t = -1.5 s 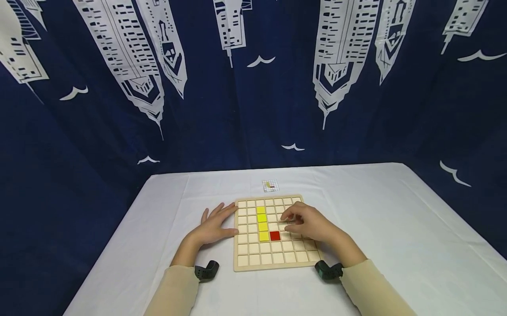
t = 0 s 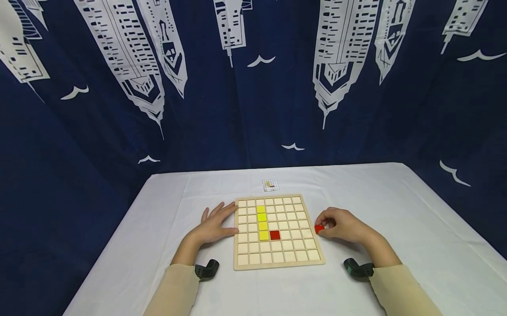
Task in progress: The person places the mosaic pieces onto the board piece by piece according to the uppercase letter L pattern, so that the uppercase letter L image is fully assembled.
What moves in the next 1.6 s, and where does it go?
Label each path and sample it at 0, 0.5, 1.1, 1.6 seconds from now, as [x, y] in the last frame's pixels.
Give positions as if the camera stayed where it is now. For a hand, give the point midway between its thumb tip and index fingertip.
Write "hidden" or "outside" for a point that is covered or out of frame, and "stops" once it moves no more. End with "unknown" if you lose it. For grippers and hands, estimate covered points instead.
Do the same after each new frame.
red square mosaic tile: [319, 228] [314, 222] [295, 226] [287, 232]
right hand: [323, 229] [318, 224] [299, 230] [291, 234]

